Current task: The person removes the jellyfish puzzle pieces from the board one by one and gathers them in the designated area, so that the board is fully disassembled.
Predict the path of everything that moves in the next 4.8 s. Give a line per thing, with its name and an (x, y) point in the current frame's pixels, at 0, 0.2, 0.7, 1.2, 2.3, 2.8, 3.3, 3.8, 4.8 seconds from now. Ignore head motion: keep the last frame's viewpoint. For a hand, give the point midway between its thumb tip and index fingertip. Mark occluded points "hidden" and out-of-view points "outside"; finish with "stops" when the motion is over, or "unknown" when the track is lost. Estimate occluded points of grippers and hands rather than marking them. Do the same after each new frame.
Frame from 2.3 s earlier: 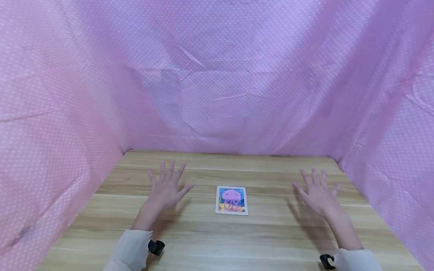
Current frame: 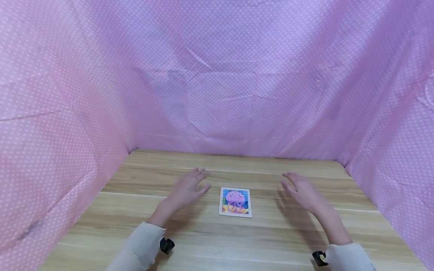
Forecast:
left hand: (208, 181) (214, 183) (224, 193) (229, 210) (227, 217) (228, 216) (226, 217) stops
right hand: (283, 179) (279, 178) (268, 180) (255, 184) (238, 190) (231, 192) (226, 193) (225, 192) (223, 193)

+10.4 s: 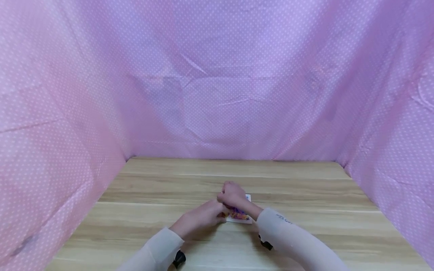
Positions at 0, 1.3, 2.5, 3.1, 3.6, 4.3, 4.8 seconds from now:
light blue and pink corner puzzle piece: hidden (227, 198) (236, 189) (255, 191) (259, 193) stops
right hand: (221, 199) (224, 197) (236, 188) (254, 189) (258, 192) (258, 194) (258, 188)

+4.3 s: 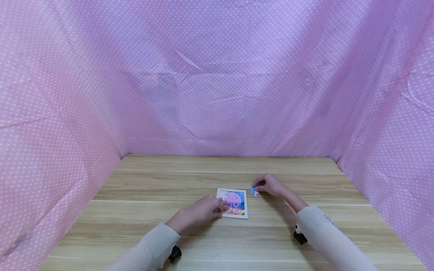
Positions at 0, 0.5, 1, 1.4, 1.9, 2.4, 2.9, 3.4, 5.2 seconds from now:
right hand: (253, 190) (254, 184) (246, 184) (234, 186) (225, 196) (224, 198) (224, 196) (224, 196) (233, 186)

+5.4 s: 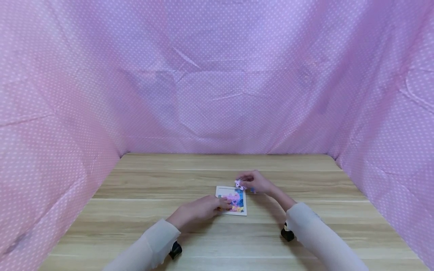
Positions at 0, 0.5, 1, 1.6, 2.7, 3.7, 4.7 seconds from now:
pink jellyfish face puzzle piece: (240, 185) (257, 185) (267, 189) (268, 190) hidden (270, 188) (270, 188)
right hand: (238, 183) (255, 183) (265, 188) (266, 189) (245, 186) (233, 193) (233, 192)

